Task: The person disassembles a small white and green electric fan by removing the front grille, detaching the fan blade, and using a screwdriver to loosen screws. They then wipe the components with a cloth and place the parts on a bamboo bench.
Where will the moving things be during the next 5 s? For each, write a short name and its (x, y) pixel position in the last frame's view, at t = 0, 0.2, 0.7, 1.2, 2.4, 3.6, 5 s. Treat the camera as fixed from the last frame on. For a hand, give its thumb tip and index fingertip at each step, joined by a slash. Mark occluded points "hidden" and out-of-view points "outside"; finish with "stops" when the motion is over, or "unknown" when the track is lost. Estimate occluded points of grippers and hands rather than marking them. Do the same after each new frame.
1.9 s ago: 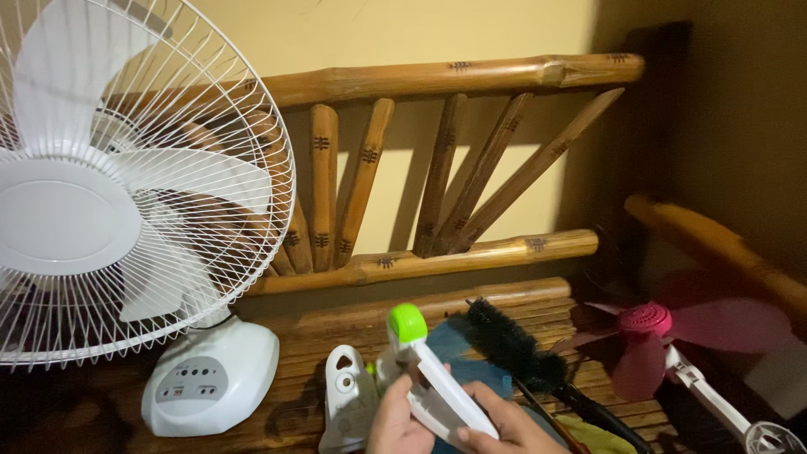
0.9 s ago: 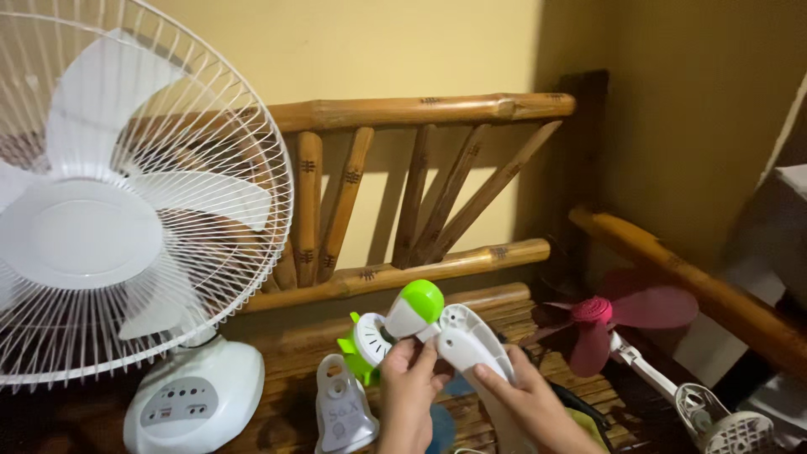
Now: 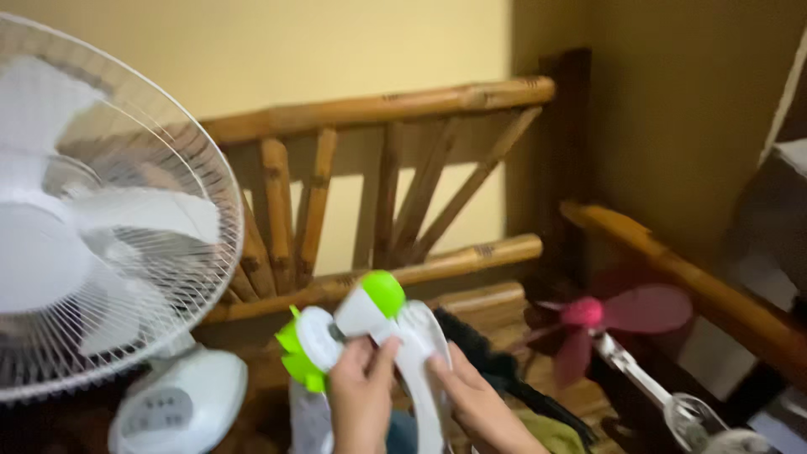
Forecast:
small white and green fan body: (363, 315) (387, 320) (411, 310) (405, 314) (339, 315) (352, 309) (327, 303)
white curved plastic arm cover: (434, 351) (455, 348) (480, 356) (470, 372) (452, 439) (475, 398) (458, 441)
left hand: (398, 342)/(400, 334) (418, 347)/(419, 338) (438, 340)/(443, 334) (422, 343)/(432, 332) (350, 327)/(369, 316) (367, 326)/(382, 315) (337, 321)/(350, 308)
right hand: (441, 357)/(434, 343) (460, 354)/(450, 339) (498, 358)/(482, 339) (468, 366)/(485, 359) (444, 445)/(429, 416) (452, 420)/(445, 394) (440, 452)/(431, 433)

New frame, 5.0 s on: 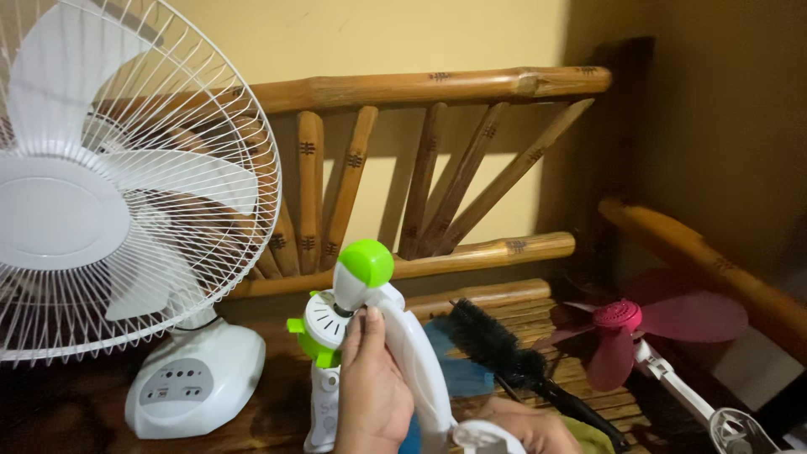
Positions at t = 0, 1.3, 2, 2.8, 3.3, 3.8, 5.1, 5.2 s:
small white and green fan body: (358, 293) (420, 302) (404, 297) (435, 303) (476, 321) (480, 325) (486, 283) (490, 281)
white curved plastic arm cover: (487, 439) (491, 363) (470, 368) (474, 369) hidden hidden hidden hidden
left hand: (367, 311)/(380, 299) (421, 334)/(438, 328) (409, 325)/(438, 315) (448, 341)/(456, 322) (481, 360)/(482, 341) (482, 361)/(477, 352) (471, 329)/(467, 335) (444, 329)/(413, 298)
right hand: (469, 449)/(459, 429) (494, 364)/(487, 332) (474, 380)/(470, 345) (483, 372)/(492, 329) (491, 328)/(500, 295) (500, 330)/(505, 298) (504, 316)/(492, 313) (510, 312)/(501, 308)

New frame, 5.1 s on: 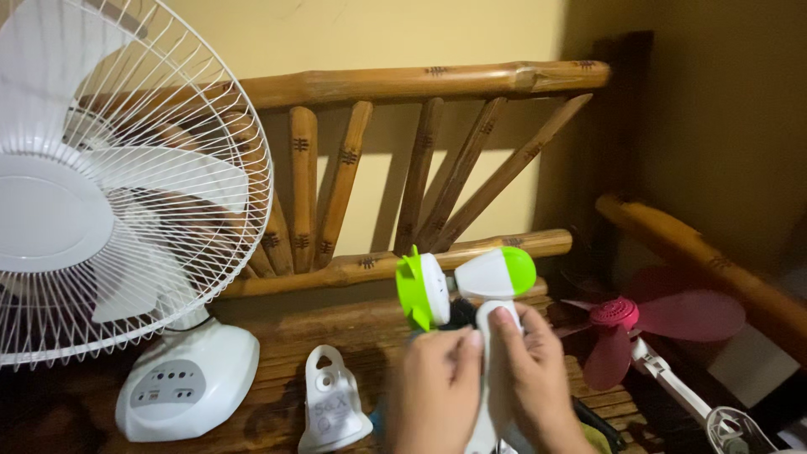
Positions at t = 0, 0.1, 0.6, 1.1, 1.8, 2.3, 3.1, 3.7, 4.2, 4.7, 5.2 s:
small white and green fan body: (482, 282) (485, 281) (434, 380) (431, 377) (400, 370) (399, 369) (357, 374) (393, 370) (424, 385) (421, 384) (419, 394)
white curved plastic arm cover: hidden hidden (495, 363) (489, 364) (464, 344) (475, 340) (465, 343) (475, 342) (506, 353) (497, 349) (490, 358)
left hand: (466, 330)/(462, 336) (439, 330)/(406, 299) (465, 413)/(441, 327) (469, 396)/(433, 322) (435, 368)/(414, 331) (439, 364)/(413, 327) (392, 376)/(369, 317) (429, 364)/(401, 324) (470, 391)/(439, 337) (459, 396)/(431, 336) (453, 391)/(442, 363)
right hand: (500, 316)/(488, 313) (506, 312)/(497, 308) (464, 404)/(472, 356) (474, 401)/(466, 362) (476, 402)/(476, 333) (480, 374)/(472, 341) (515, 408)/(499, 350) (504, 374)/(492, 338) (482, 386)/(505, 361) (482, 376)/(503, 354) (470, 373)/(481, 364)

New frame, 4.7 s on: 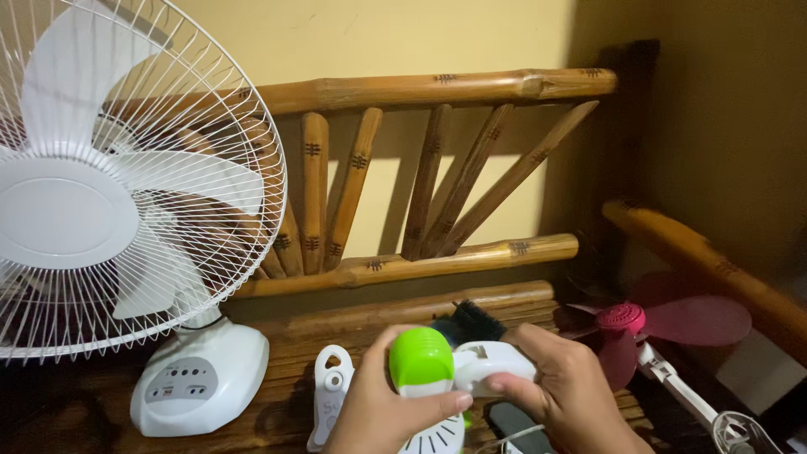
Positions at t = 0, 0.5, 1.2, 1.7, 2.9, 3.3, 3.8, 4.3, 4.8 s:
small white and green fan body: (426, 386) (424, 396) (422, 415) (428, 411) (409, 395) (400, 394) (429, 404) stops
white curved plastic arm cover: (502, 352) (495, 362) (487, 364) (487, 361) (479, 337) (470, 337) hidden hidden hidden
left hand: (464, 398)/(436, 339) (458, 394)/(447, 365) (448, 393)/(439, 359) (458, 394)/(444, 368) (426, 362)/(410, 346) (415, 362)/(405, 348) (442, 373)/(434, 363) (440, 368)/(431, 356) (448, 370)/(434, 356)
right hand: (487, 379)/(507, 357) (475, 376)/(486, 367) (463, 381)/(486, 375) (471, 383)/(485, 363) outside outside/(459, 443) (470, 375)/(466, 355) (464, 378)/(460, 361) (467, 369)/(464, 330)

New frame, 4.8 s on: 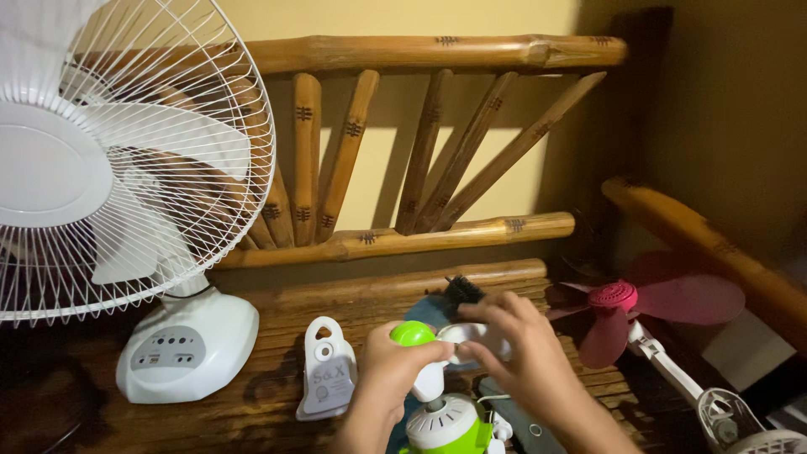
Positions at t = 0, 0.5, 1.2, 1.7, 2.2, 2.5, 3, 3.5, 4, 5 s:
small white and green fan body: (429, 381) (433, 380) (435, 380) (432, 369) (431, 349) (434, 355) (436, 360) (438, 344) (433, 318) (383, 327)
left hand: (449, 348)/(435, 334) (460, 363)/(446, 336) (466, 365)/(450, 336) (463, 355)/(423, 304) (462, 342)/(433, 299) (466, 344)/(423, 296) (460, 372)/(429, 296) (458, 343)/(464, 356) (448, 336)/(426, 311) (375, 313)/(366, 313)
right hand: (469, 348)/(468, 308) (472, 366)/(460, 330) (469, 371)/(466, 357) (472, 360)/(472, 342) (471, 342)/(468, 327) (474, 343)/(471, 328) (467, 375)/(470, 332) (470, 344)/(487, 322) (437, 393)/(446, 314) outside

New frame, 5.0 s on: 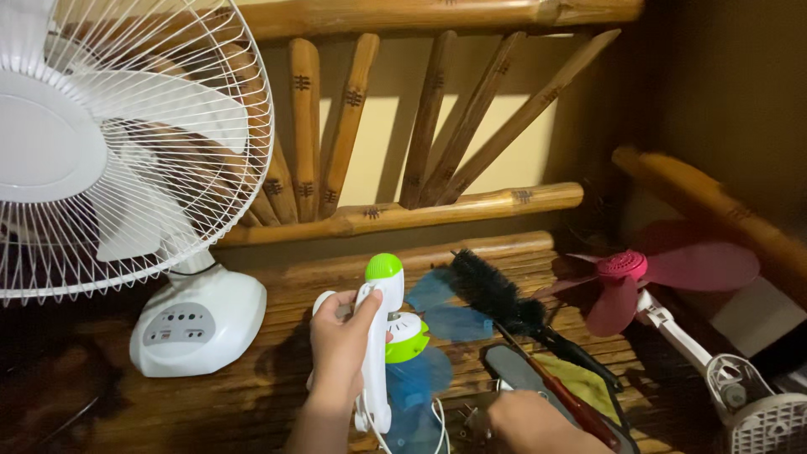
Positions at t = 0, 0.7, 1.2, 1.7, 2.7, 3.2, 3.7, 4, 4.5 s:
small white and green fan body: (386, 308) (412, 310) (441, 318) (464, 319) (455, 316) (460, 315) (456, 314) stops
white curved plastic arm cover: (373, 366) (389, 368) (411, 365) (439, 363) (434, 363) (440, 362) (435, 361) stops
small metal screw: hidden hidden (486, 317) (458, 307) (449, 304) (453, 299) hidden hidden hidden
left hand: (378, 294)/(369, 294) (388, 296)/(396, 300) (410, 307)/(417, 307) (435, 308)/(447, 313) (430, 302)/(439, 309) (433, 305)/(444, 311) (429, 302)/(439, 308) (425, 301)/(436, 303) (421, 301)/(432, 304)
right hand: (497, 446)/(493, 435) (479, 433)/(480, 424) (493, 322)/(496, 319) (472, 315)/(477, 308) (463, 333)/(458, 311) (462, 327)/(458, 301) (459, 334)/(458, 306) (456, 331)/(451, 302) (452, 336)/(446, 298)

